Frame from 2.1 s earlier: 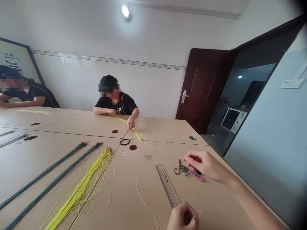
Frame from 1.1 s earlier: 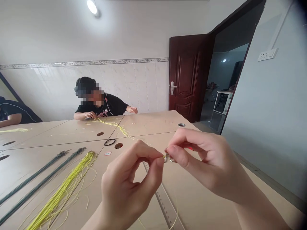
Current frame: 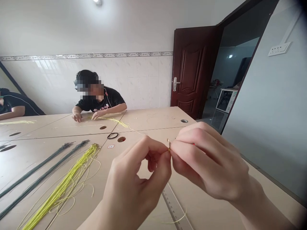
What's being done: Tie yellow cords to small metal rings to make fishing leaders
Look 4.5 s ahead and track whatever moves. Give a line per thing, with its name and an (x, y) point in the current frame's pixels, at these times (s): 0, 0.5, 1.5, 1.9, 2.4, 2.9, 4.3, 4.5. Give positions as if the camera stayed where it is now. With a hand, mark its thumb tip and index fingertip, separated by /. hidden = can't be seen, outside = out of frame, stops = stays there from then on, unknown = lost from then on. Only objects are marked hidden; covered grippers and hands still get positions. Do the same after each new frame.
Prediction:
small metal hook with yellow cord: (169, 149) (161, 145) (159, 142) (162, 143) (162, 143) (151, 136) (164, 142) (171, 147)
red and black pliers: (186, 145) (184, 143) (181, 139) (182, 139) (181, 139) (169, 139) (177, 129) (179, 134)
left hand: (159, 156)/(167, 165) (153, 149)/(157, 157) (157, 139)/(158, 155) (161, 143)/(160, 156) (159, 142)/(160, 158) (158, 194)/(154, 224) (165, 142)/(163, 157) (171, 146)/(169, 162)
right hand: (175, 150)/(174, 161) (177, 135)/(180, 136) (183, 134)/(180, 130) (182, 133)/(180, 131) (183, 136)/(179, 136) (173, 146)/(171, 145) (177, 132)/(179, 129) (180, 137)/(183, 136)

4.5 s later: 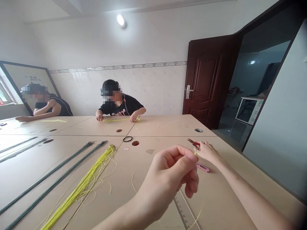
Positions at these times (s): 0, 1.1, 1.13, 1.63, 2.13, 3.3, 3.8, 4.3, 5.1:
small metal hook with yellow cord: (196, 153) (182, 137) (181, 136) (166, 129) (186, 144) hidden (130, 122) (159, 140) (179, 149)
red and black pliers: (194, 144) (198, 149) stops
clear plastic ruler: (184, 210) (184, 210) (184, 210) (184, 210) (184, 210) (184, 210) (215, 208) hidden (254, 174)
left hand: (195, 152)/(194, 167) (181, 139)/(183, 146) (179, 139)/(183, 146) (166, 131)/(169, 139) (183, 147)/(186, 157) unknown

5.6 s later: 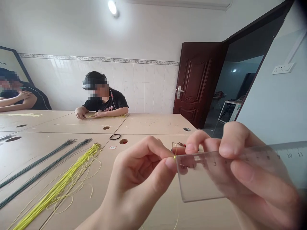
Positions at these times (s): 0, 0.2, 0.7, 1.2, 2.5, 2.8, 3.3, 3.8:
small metal hook with yellow cord: (175, 157) (179, 161) (180, 164) (179, 165) (178, 168) stops
left hand: (180, 156)/(181, 175) (186, 161)/(190, 184) (182, 166)/(188, 187) (194, 167)/(189, 191) (202, 173)/(178, 191) (198, 167)/(179, 189) (200, 171)/(180, 190) (194, 166)/(182, 189)

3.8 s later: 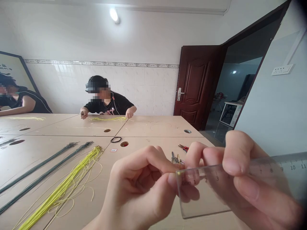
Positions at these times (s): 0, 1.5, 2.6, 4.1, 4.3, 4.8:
small metal hook with yellow cord: (178, 172) (179, 174) (179, 174) (179, 174) (179, 174) (139, 130)
clear plastic ruler: (246, 184) (245, 184) (245, 184) (246, 184) (246, 184) (225, 124)
left hand: (194, 170)/(183, 193) (200, 180)/(181, 194) (196, 177)/(181, 198) (190, 172)/(182, 196) (197, 179)/(183, 200) (144, 131)/(146, 144)

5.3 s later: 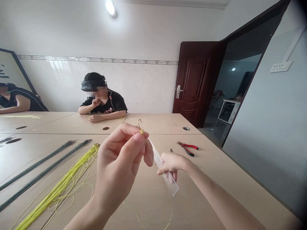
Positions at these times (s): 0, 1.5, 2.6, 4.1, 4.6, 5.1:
small metal hook with yellow cord: (142, 131) (172, 151) (180, 168) (182, 172) stops
clear plastic ruler: (162, 166) (166, 180) stops
left hand: (144, 132)/(144, 145) (162, 153)/(168, 163) (177, 164)/(175, 180) (188, 159)/(180, 160) (175, 176)/(175, 187) (175, 174)/(176, 184)
right hand: (158, 173)/(163, 175) (173, 148)/(172, 156) (184, 169)/(184, 175) (189, 170)/(185, 177) (183, 173)/(178, 174) unknown

